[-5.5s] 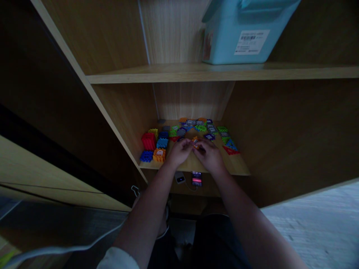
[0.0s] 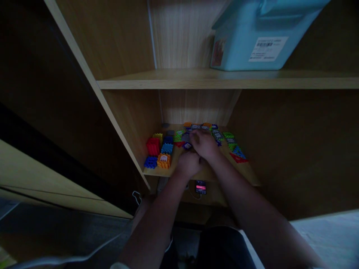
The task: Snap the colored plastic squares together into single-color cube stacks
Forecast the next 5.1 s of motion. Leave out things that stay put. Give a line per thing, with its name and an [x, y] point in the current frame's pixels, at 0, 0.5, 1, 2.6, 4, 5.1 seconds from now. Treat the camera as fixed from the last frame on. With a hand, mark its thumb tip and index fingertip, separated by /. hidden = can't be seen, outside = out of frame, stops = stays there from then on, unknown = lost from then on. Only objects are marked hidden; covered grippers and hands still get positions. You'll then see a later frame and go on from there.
left hand: [202, 159]/[199, 159] [200, 157]/[198, 160] [200, 157]/[198, 161] [200, 157]/[199, 161] [200, 157]/[199, 161] [199, 150]/[199, 154]
right hand: [191, 136]/[190, 135] [205, 126]/[204, 127] [213, 123]/[212, 122] [201, 136]/[205, 133] [191, 141]/[192, 141] [197, 137]/[198, 138]

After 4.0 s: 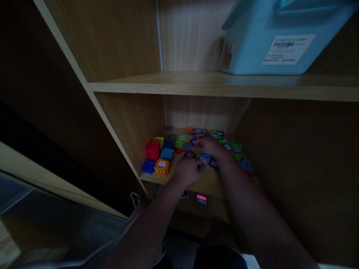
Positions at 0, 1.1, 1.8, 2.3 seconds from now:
left hand: [202, 166]/[201, 170] [201, 158]/[201, 162] [193, 153]/[190, 146] [193, 150]/[192, 150]

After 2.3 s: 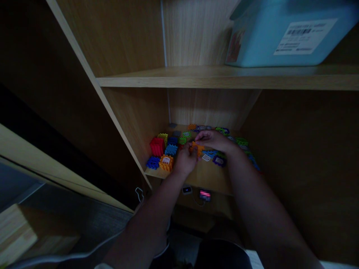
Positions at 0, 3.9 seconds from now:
left hand: [197, 146]/[196, 147] [205, 151]/[204, 147]
right hand: [196, 145]/[197, 141] [192, 146]/[188, 142]

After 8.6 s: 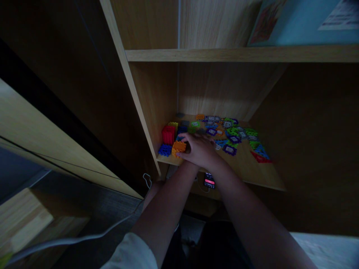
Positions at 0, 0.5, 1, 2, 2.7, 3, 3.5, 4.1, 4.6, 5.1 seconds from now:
orange plastic square with white label: hidden hidden hidden hidden [219, 124] [218, 133] [218, 131] [217, 135] [216, 140] [216, 138]
right hand: [179, 153]/[179, 137] [179, 154]/[180, 137] [226, 124]/[223, 123] [215, 128]/[214, 125] [218, 127]/[219, 123] [219, 137]/[218, 131] [219, 137]/[218, 131] [217, 141]/[218, 130] [216, 146]/[216, 135] [215, 146]/[218, 134]

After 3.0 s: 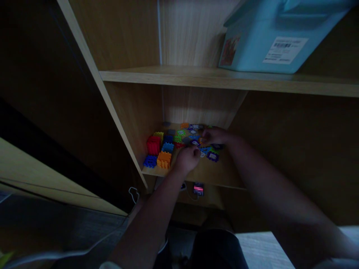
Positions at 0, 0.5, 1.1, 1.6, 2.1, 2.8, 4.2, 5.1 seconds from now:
orange plastic square with white label: [203, 141] [202, 139] [201, 143] [200, 148] [200, 147] [204, 149] [199, 147] [202, 145]
left hand: [197, 151]/[200, 154] [197, 151]/[200, 154] [194, 144]/[198, 148] [197, 146]/[199, 149] [197, 146]/[197, 149] [199, 147]/[198, 149] [198, 146]/[195, 147] [194, 146]/[194, 147]
right hand: [204, 145]/[203, 138] [204, 145]/[203, 139] [201, 150]/[201, 139] [200, 154]/[200, 144] [199, 155]/[201, 143] [201, 152]/[206, 152] [199, 151]/[200, 145] [200, 151]/[205, 142]

